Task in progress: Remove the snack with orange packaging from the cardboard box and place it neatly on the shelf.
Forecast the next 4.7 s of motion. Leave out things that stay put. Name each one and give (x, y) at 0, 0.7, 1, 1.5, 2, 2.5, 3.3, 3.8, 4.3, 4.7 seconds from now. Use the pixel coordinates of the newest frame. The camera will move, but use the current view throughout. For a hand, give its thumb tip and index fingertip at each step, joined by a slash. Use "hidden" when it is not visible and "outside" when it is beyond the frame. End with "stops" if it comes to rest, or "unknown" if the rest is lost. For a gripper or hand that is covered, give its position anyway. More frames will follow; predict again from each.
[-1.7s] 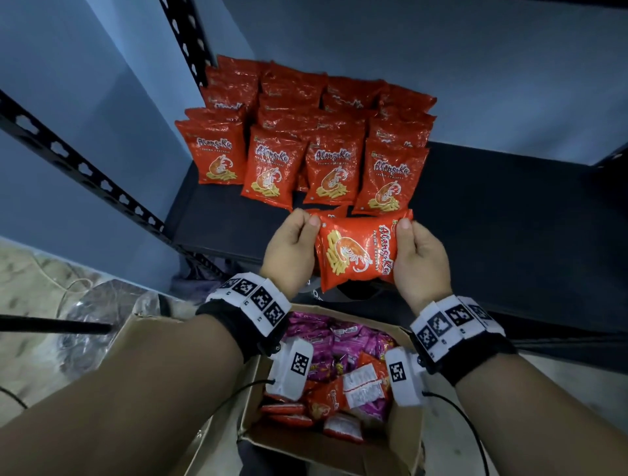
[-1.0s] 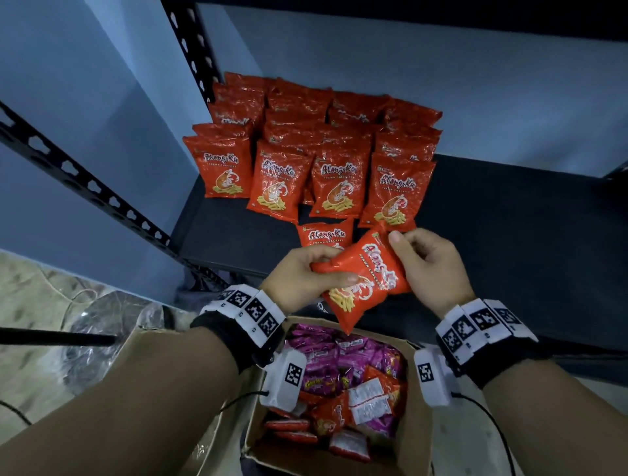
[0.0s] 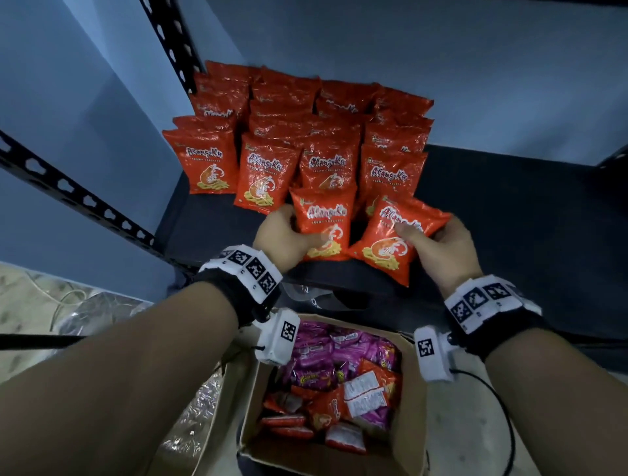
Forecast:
orange snack packet: (395, 238) (383, 201) stops
orange snack packet: (324, 223) (328, 187) (326, 190) stops
orange snack packet: (327, 407) (327, 407) (327, 407) (327, 407) (327, 407) (331, 405) (325, 378) (337, 374) (355, 310) (364, 279)
orange snack packet: (364, 394) (364, 394) (364, 394) (364, 394) (364, 394) (360, 393) (354, 392) (376, 384) (434, 321) (464, 264)
left hand: (334, 237)/(312, 219) (332, 195)/(290, 173) (333, 206)/(318, 209) (328, 334)/(322, 337) (311, 396)/(310, 392) (327, 393)/(328, 389) (319, 376)/(319, 376) (326, 375)/(325, 376) (339, 300)/(328, 305) (342, 269)/(343, 268)
right hand: (398, 224)/(416, 217) (383, 191)/(406, 187) (389, 217)/(407, 217) (366, 343)/(377, 349) (359, 395)/(369, 387) (367, 389)/(392, 379) (358, 381)/(372, 380) (376, 372)/(385, 374) (439, 299)/(438, 296) (483, 247)/(488, 252)

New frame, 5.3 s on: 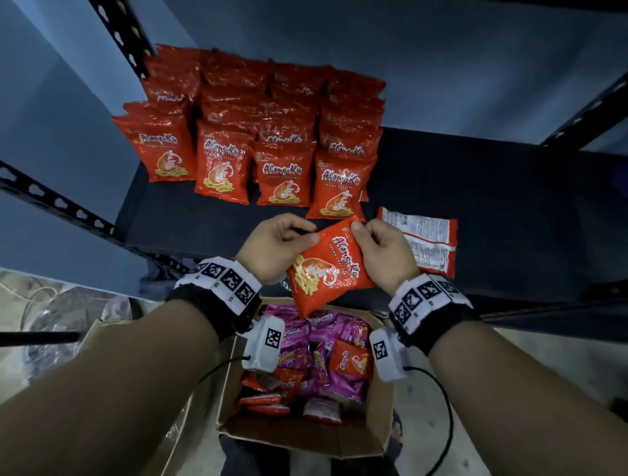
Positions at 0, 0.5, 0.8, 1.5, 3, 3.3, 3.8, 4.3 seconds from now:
orange snack packet: (328, 265) (316, 261) (312, 265) (297, 266) (239, 251) (200, 239) (204, 230) (203, 230)
orange snack packet: (420, 241) (420, 241) (420, 241) (420, 241) (420, 241) (411, 239) (408, 251) (259, 299)
left hand: (315, 233)/(312, 231) (266, 228)/(272, 252) (274, 235)/(267, 251) (258, 236)/(270, 253) (241, 264)/(224, 259) (206, 238)/(189, 260) (212, 230)/(170, 254) (233, 313)/(223, 324)
right hand: (354, 222)/(361, 245) (363, 228)/(362, 253) (351, 231)/(351, 258) (344, 233)/(343, 260) (346, 221)/(352, 230) (381, 226)/(397, 213) (353, 279)/(392, 216) (258, 311)/(261, 283)

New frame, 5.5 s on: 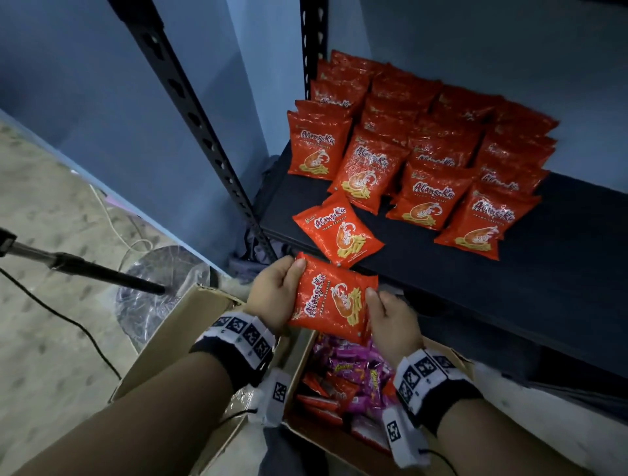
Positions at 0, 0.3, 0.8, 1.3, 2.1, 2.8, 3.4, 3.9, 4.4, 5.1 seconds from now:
orange snack packet: (338, 231) (338, 231) (338, 229) (311, 201) (307, 158) (313, 154) stops
orange snack packet: (333, 298) (332, 300) (377, 293) (389, 242) (361, 177) (368, 173) (373, 199) stops
orange snack packet: (342, 389) (342, 389) (342, 389) (342, 389) (342, 389) (342, 389) (342, 389) (342, 389) (344, 396) (402, 373)
orange snack packet: (407, 389) (407, 389) (407, 389) (407, 389) (407, 389) (407, 389) (407, 389) (407, 389) (400, 393) (447, 377)
left hand: (303, 257)/(297, 280) (336, 271)/(332, 278) (347, 243)/(301, 234) (317, 217)/(295, 207) (311, 168)/(279, 157) (319, 176)/(312, 168) (343, 333)/(342, 335) (352, 380)/(352, 369) (339, 378)/(341, 377) (400, 365)/(404, 364)
right hand: (368, 288)/(372, 312) (334, 317)/(347, 272) (378, 307)/(380, 295) (389, 258)/(393, 245) (364, 190)/(397, 181) (333, 209)/(343, 198) (378, 349)/(379, 352) (398, 401)/(408, 390) (406, 391)/(411, 377) (455, 375)/(458, 371)

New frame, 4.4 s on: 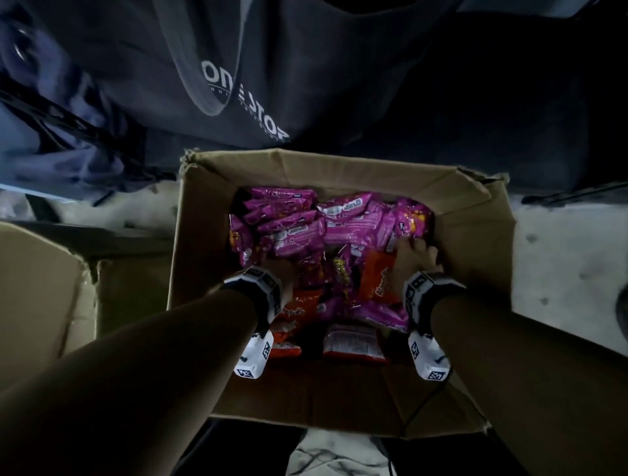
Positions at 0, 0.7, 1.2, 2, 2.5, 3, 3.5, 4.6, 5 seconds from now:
orange snack packet: (299, 309) (345, 238) hidden hidden hidden hidden outside outside outside
orange snack packet: (383, 276) (515, 196) hidden hidden hidden hidden hidden hidden hidden
left hand: (283, 288)/(288, 285) (337, 214)/(348, 208) unknown
right hand: (391, 271)/(394, 249) (496, 192)/(494, 185) unknown

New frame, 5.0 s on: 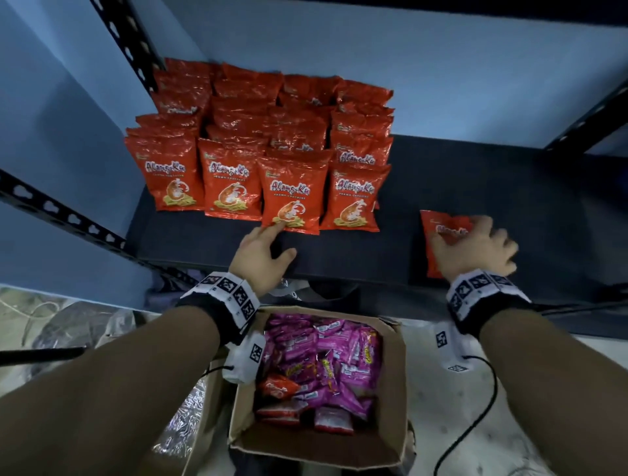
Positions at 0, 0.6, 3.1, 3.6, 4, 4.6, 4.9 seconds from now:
orange snack packet: (453, 240) (357, 240) hidden (353, 208) stops
orange snack packet: (280, 386) (280, 386) (285, 388) (298, 350) (326, 306) (356, 262) (357, 252)
orange snack packet: (334, 420) (334, 420) (320, 420) (340, 361) (390, 317) (408, 229) (411, 225)
left hand: (292, 246)/(280, 218) (290, 247)/(281, 218) (284, 393)/(281, 383) (298, 356)/(291, 353) (321, 306)/(320, 296) (334, 252)/(336, 246) (326, 241)/(336, 239)
right hand: (432, 234)/(473, 229) (355, 239)/(374, 232) (327, 423)/(333, 402) (340, 367)/(345, 363) (398, 330)/(401, 327) (423, 247)/(428, 232) (418, 238)/(421, 229)

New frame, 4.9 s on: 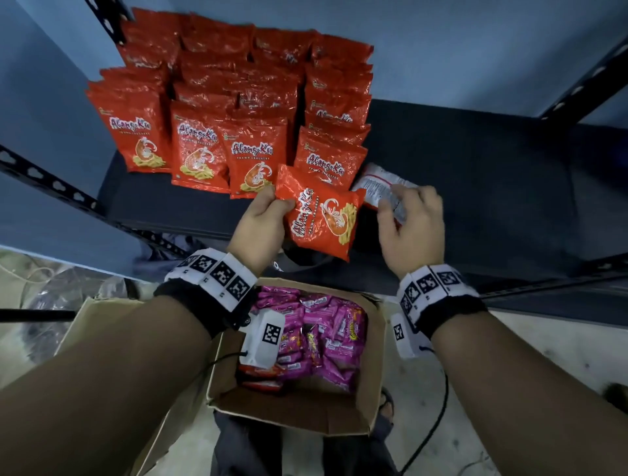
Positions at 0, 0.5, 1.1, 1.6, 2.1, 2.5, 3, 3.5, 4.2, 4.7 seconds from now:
orange snack packet: (319, 212) (300, 223) (292, 232) (283, 237) (246, 237) (204, 207) (136, 157) (132, 148) stops
orange snack packet: (385, 190) (388, 196) (388, 196) (388, 196) (388, 196) (388, 196) (388, 196) (388, 196) (400, 192) (401, 217)
left hand: (289, 200)/(298, 198) (266, 200)/(276, 199) (251, 215)/(266, 208) (236, 209)/(235, 237) (240, 220)/(230, 235) (180, 206)/(153, 182) (138, 182)/(111, 174) (136, 174)/(130, 176) (239, 239)/(217, 214) (295, 251)/(287, 236)
right hand: (385, 200)/(391, 192) (340, 200)/(339, 222) (337, 204)/(325, 216) (340, 207)/(338, 224) (273, 252)/(288, 207) (210, 216)/(220, 203) (167, 190)/(182, 175) (197, 197)/(199, 195) (378, 224)/(398, 188) (378, 250)/(395, 236)

